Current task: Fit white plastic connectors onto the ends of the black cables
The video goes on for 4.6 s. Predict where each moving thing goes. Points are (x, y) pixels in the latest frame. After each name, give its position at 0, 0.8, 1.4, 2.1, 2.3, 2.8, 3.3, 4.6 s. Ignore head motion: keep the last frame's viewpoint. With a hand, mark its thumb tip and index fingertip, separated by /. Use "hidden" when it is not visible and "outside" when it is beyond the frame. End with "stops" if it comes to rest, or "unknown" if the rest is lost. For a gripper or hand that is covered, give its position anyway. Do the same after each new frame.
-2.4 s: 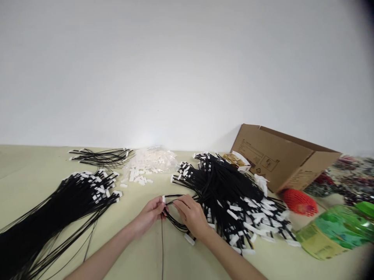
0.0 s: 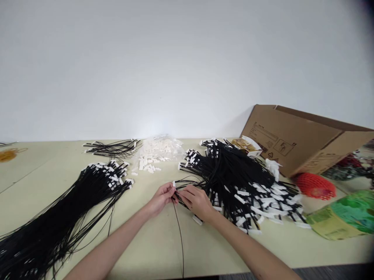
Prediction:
black cable bundle with white ends: (188, 183) (186, 179) (186, 179) (186, 180) (185, 179) (185, 174) (186, 182) (184, 187)
left hand: (176, 187)/(175, 192) (174, 184)/(174, 188) (174, 185)/(176, 187) (175, 185)/(176, 189) (174, 184)/(175, 188) (171, 181)/(172, 185) (171, 182)/(172, 185) (175, 187)/(175, 190)
right hand: (182, 195)/(179, 196) (182, 194)/(178, 192) (185, 192)/(180, 195) (182, 193)/(179, 193) (183, 193)/(179, 191) (175, 206)/(169, 207) (222, 164)/(219, 159) (186, 188)/(186, 194)

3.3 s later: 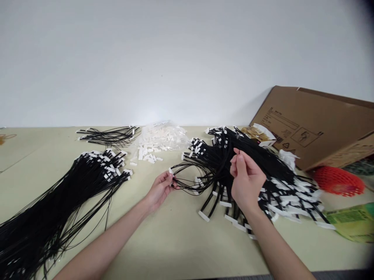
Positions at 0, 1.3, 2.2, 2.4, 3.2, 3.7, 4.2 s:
black cable bundle with white ends: (193, 176) (189, 181) (188, 184) (189, 185) (188, 199) (187, 189) (211, 188)
left hand: (174, 175)/(175, 178) (179, 181)/(179, 184) (180, 184)/(179, 188) (181, 185)/(179, 189) (182, 191)/(184, 187) (150, 164)/(150, 168) (162, 124)/(156, 134)
right hand: (239, 157)/(235, 150) (192, 183)/(192, 190) (188, 185)/(187, 191) (188, 185)/(187, 192) (193, 188)/(194, 187) (297, 160)/(268, 179) (336, 172)/(335, 204)

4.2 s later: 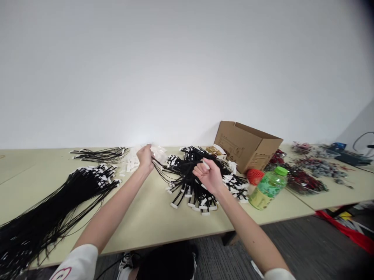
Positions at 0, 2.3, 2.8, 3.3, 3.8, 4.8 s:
black cable bundle with white ends: hidden hidden (74, 188) (70, 176) (146, 198) (152, 205)

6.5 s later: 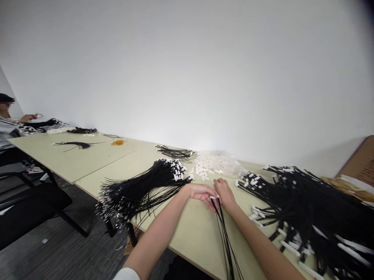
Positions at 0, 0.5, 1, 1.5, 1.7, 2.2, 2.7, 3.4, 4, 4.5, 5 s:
black cable bundle with white ends: (224, 233) (239, 241) (240, 241) (239, 245) (239, 243) (243, 244) (242, 240) (244, 237) (243, 227) stops
white plastic connector: hidden (222, 172) (234, 191) (232, 193) (232, 190) (232, 187) (233, 185) (232, 186) (227, 182) stops
left hand: (219, 198)/(221, 204) (224, 194)/(228, 198) (227, 190)/(227, 194) (230, 192)/(228, 197) (231, 192)/(227, 195) (231, 190)/(229, 191) (232, 189)/(228, 191) (232, 189)/(228, 191) (228, 185)/(227, 190) stops
right hand: (218, 187)/(213, 185) (230, 176)/(225, 174) (236, 192)/(231, 188) (234, 193)/(229, 189) (236, 192)/(231, 185) (235, 196)/(229, 195) (234, 195)/(229, 194) (234, 194)/(232, 197) (289, 174)/(284, 175) (246, 187)/(243, 188) (244, 189)/(242, 191)

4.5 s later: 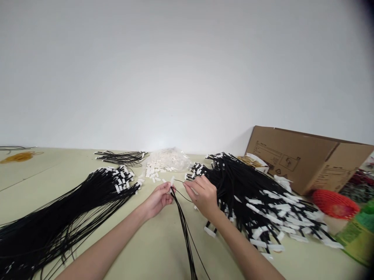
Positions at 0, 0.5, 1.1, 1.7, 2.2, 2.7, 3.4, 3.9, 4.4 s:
right hand: (187, 184)/(185, 185) (186, 186)/(185, 188) (185, 189)/(181, 188) (184, 188)/(181, 189) (184, 187)/(179, 184) (178, 196)/(173, 195) (178, 196)/(174, 195) (184, 184)/(180, 184) (221, 162)/(219, 156)

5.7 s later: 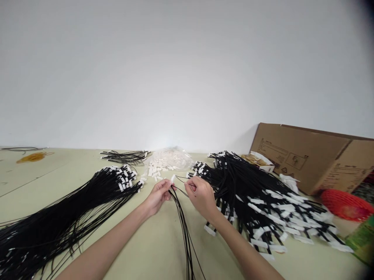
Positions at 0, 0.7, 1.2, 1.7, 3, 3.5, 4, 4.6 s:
black cable bundle with white ends: (185, 226) (185, 229) (184, 229) (184, 238) stops
white plastic connector: (172, 180) (173, 180) (173, 180) (179, 187) (176, 182) stops
left hand: (173, 183)/(173, 187) (173, 182)/(173, 186) (173, 183)/(174, 187) (178, 190)/(178, 195) (175, 187)/(174, 188) stops
right hand: (188, 183)/(189, 190) (187, 184)/(189, 190) (188, 183)/(189, 188) (184, 188)/(182, 191) (179, 193)/(175, 194) (180, 192)/(175, 194) (180, 194)/(174, 195) (179, 193)/(175, 192)

